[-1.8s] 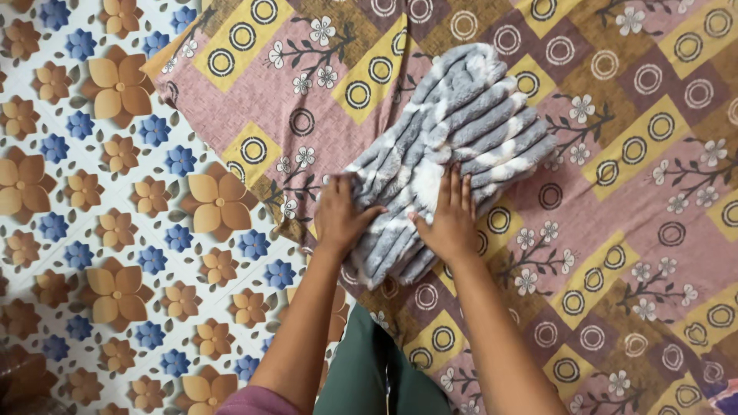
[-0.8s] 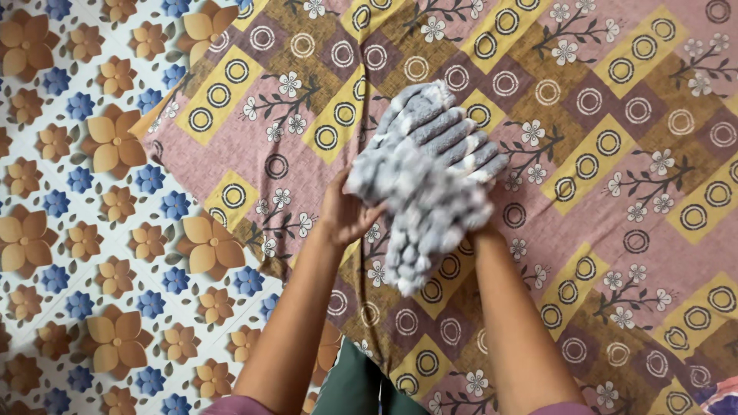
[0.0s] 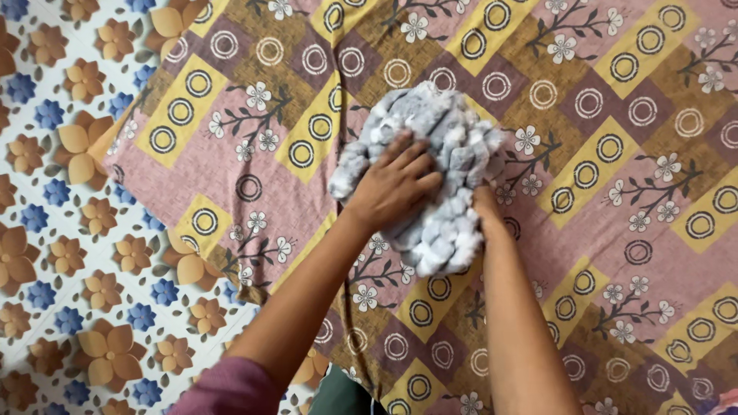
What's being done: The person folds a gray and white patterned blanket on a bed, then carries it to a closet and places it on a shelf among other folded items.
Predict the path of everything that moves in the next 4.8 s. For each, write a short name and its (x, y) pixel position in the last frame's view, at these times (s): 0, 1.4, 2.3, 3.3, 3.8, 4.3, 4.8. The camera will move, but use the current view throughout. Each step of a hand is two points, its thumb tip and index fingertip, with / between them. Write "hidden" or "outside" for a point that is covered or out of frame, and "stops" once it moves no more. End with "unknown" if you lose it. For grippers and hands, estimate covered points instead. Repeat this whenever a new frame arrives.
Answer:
gray and white patterned blanket: (422, 175) (438, 129) (439, 134) (456, 145) (444, 155) (387, 134) (405, 145)
left hand: (432, 197)/(433, 179) (460, 135)/(478, 105) (459, 136)/(476, 105) (442, 149)/(410, 79) (417, 158)/(407, 135) (468, 194)/(439, 157) (352, 112)/(320, 103)
right hand: (477, 163)/(466, 158) (478, 127)/(498, 108) (480, 130)/(499, 110) (481, 161)/(537, 157) (468, 171)/(510, 164) (480, 167)/(464, 165) (466, 131)/(498, 136)

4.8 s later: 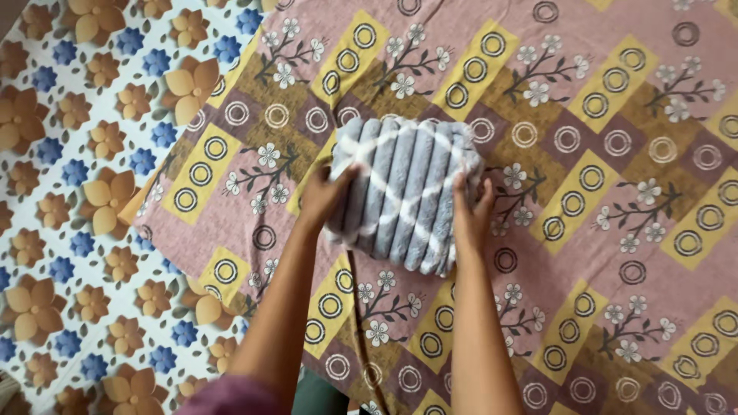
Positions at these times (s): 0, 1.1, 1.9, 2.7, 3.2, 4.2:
gray and white patterned blanket: (404, 191) (422, 164) (427, 157) (427, 159) (424, 163) (427, 175)
left hand: (355, 168)/(327, 158) (426, 153)/(431, 121) (424, 147)/(431, 120) (422, 151)/(428, 122) (424, 150)/(431, 119) (382, 152)/(371, 130)
right hand: (456, 179)/(486, 178) (435, 147)/(466, 126) (434, 138)/(467, 118) (437, 144)/(453, 124) (438, 148)/(455, 128) (478, 195)/(503, 197)

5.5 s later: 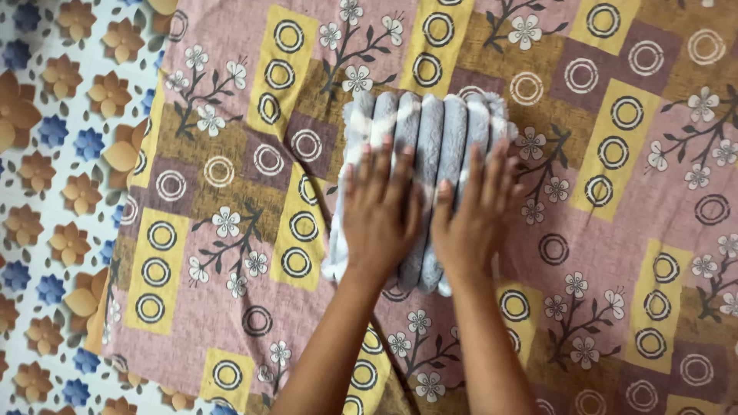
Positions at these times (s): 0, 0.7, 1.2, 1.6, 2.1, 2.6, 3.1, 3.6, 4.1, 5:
gray and white patterned blanket: (422, 189) (417, 191) (429, 198) (425, 191) (425, 219) (419, 201) (418, 191) (423, 199) (435, 208) (423, 208)
left hand: (408, 187)/(397, 147) (414, 192)/(404, 152) (393, 220)/(356, 178) (359, 247)/(351, 229) (368, 247)/(324, 209) (417, 182)/(400, 137) (415, 167)/(401, 125) (410, 169)/(397, 127) (389, 192)/(366, 193) (374, 192)/(368, 199)
right hand: (449, 181)/(484, 145) (431, 184)/(465, 147) (465, 217)/(509, 192) (470, 247)/(482, 236) (489, 244)/(530, 217) (423, 178)/(458, 136) (423, 166)/(454, 125) (413, 170)/(456, 125) (456, 205)/(498, 166) (462, 199)/(488, 212)

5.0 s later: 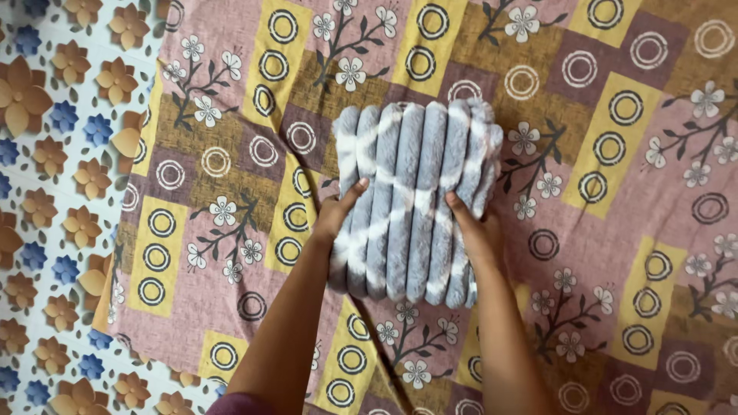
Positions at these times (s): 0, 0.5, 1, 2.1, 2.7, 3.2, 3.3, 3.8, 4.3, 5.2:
gray and white patterned blanket: (413, 202) (404, 241) (324, 249) (410, 334) (410, 356) (425, 333) (430, 331) (426, 299) (422, 304) (432, 305)
left hand: (364, 185)/(361, 191) (359, 227)/(363, 212) (363, 305)/(313, 274) (311, 409)/(314, 385) (305, 400)/(298, 379) (338, 350)/(339, 326) (324, 319)/(336, 297) (338, 308)/(336, 295) (429, 373)/(389, 302) (363, 346)/(360, 298)
right hand: (450, 195)/(479, 207) (446, 245)/(454, 245) (422, 245)/(415, 231) outside outside (506, 409)/(519, 391) (509, 401)/(527, 387) (472, 342)/(495, 339) (480, 362)/(513, 349) (466, 375)/(510, 352)

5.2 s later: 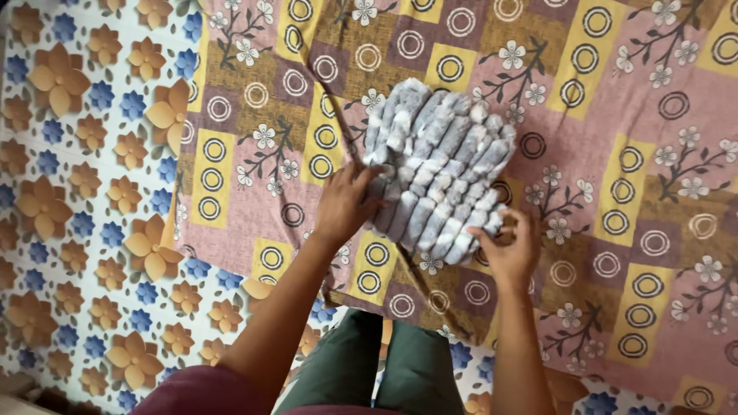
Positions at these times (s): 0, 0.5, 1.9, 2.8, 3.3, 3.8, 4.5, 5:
gray and white patterned blanket: (438, 171) (439, 163) (425, 153) (424, 144) (426, 145) (429, 152) (373, 147) (424, 174)
left hand: (386, 206)/(383, 165) (376, 195)/(382, 191) (430, 165)/(436, 131) (420, 141)/(422, 113) (418, 136)/(394, 101) (390, 150)/(363, 144) (439, 144)/(399, 115) (387, 173)/(379, 161)
right hand: (468, 227)/(502, 206) (476, 225)/(482, 211) (432, 157)/(483, 129) (426, 136)/(463, 108) (440, 135)/(475, 108) (426, 167)/(454, 139) (447, 132)/(431, 129) (493, 209)/(498, 217)

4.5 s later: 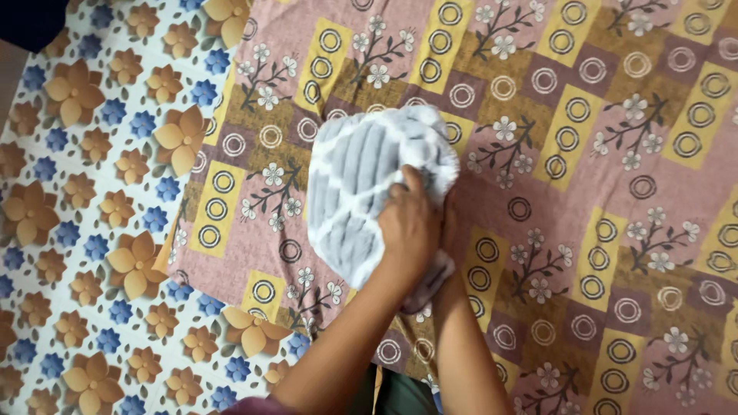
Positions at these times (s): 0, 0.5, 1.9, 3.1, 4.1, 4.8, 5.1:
gray and white patterned blanket: (381, 198) (424, 228) (417, 220) (413, 234) (411, 230) (418, 246) (409, 265)
left hand: (441, 204)/(407, 175) (390, 224)/(384, 211) (392, 186)/(374, 163) (382, 204)/(366, 218) (380, 206)/(359, 226) (385, 223)/(385, 221) (361, 266)/(373, 236)
right hand: (448, 193)/(433, 186) (485, 264)/(489, 271) (450, 168)/(473, 151) (447, 227)/(471, 240) (444, 220)/(440, 234) (462, 245)/(455, 246) (499, 265)/(466, 242)

